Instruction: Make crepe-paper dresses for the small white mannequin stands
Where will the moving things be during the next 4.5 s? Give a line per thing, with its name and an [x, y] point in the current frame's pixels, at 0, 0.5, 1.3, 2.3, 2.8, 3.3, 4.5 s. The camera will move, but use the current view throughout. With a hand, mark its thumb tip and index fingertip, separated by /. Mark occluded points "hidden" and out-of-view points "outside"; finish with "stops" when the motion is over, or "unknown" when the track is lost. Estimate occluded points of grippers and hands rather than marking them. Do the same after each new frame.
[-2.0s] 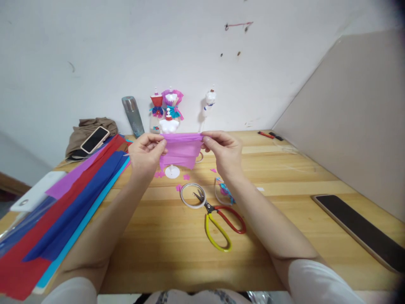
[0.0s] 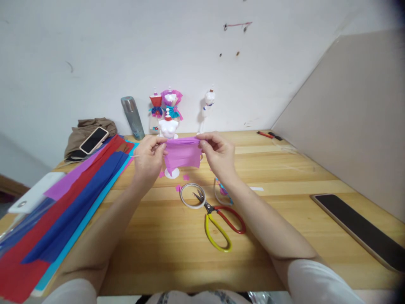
magenta crepe paper piece: [183, 154] [182, 156] [185, 150] [180, 146] [179, 147] [179, 146] [183, 141]
left hand: [164, 144]/[168, 142] [163, 145]/[167, 145] [167, 144]/[163, 144] [165, 142]/[162, 143] [163, 142]/[164, 140] [162, 141]/[163, 132] [163, 141]/[164, 141]
right hand: [201, 142]/[195, 139] [200, 141]/[199, 140] [200, 142]/[203, 142] [202, 139]/[202, 136] [202, 139]/[199, 137] [201, 139]/[200, 137] [203, 138]/[204, 136]

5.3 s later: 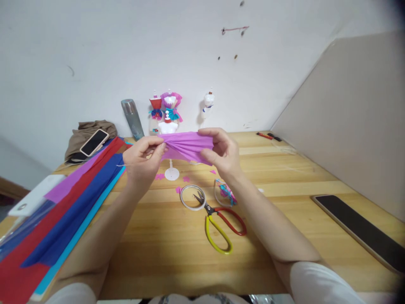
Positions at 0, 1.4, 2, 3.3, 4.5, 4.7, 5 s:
right hand: [199, 150]/[198, 135] [193, 148]/[198, 142] [201, 143]/[204, 142] [202, 142]/[205, 133] [200, 143]/[201, 137] stops

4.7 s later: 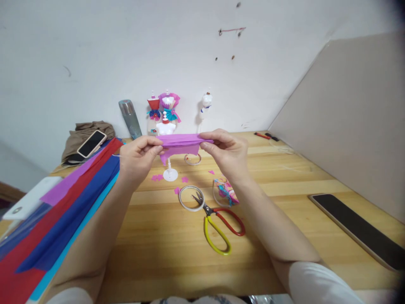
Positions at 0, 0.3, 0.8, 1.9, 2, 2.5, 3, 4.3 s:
magenta crepe paper piece: [181, 144] [181, 145] [180, 146] [182, 146] [182, 147] [182, 147] [181, 147] [189, 154]
left hand: [161, 146]/[162, 146] [161, 146]/[165, 148] [162, 147]/[165, 147] [161, 146]/[163, 144] [163, 146]/[163, 143] [165, 149]/[161, 136] [163, 145]/[161, 144] [165, 149]/[170, 144]

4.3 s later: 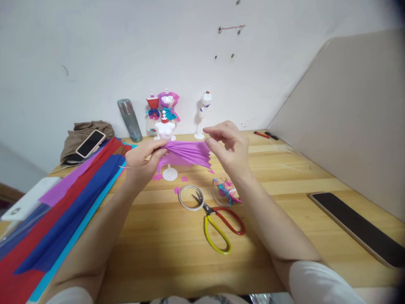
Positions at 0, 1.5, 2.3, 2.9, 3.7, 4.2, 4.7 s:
magenta crepe paper piece: [188, 154] [193, 174] [183, 150] [182, 149] [182, 151] [178, 142] [180, 145]
left hand: [164, 148]/[169, 144] [172, 158]/[175, 158] [160, 146]/[162, 142] [161, 142]/[159, 141] [159, 142]/[159, 141] [156, 139]/[155, 138] [158, 141]/[158, 141]
right hand: [204, 138]/[200, 134] [188, 160]/[191, 168] [196, 144]/[200, 134] [199, 142]/[197, 138] [199, 141]/[202, 144] [197, 172]/[192, 130] [186, 153]/[192, 137]

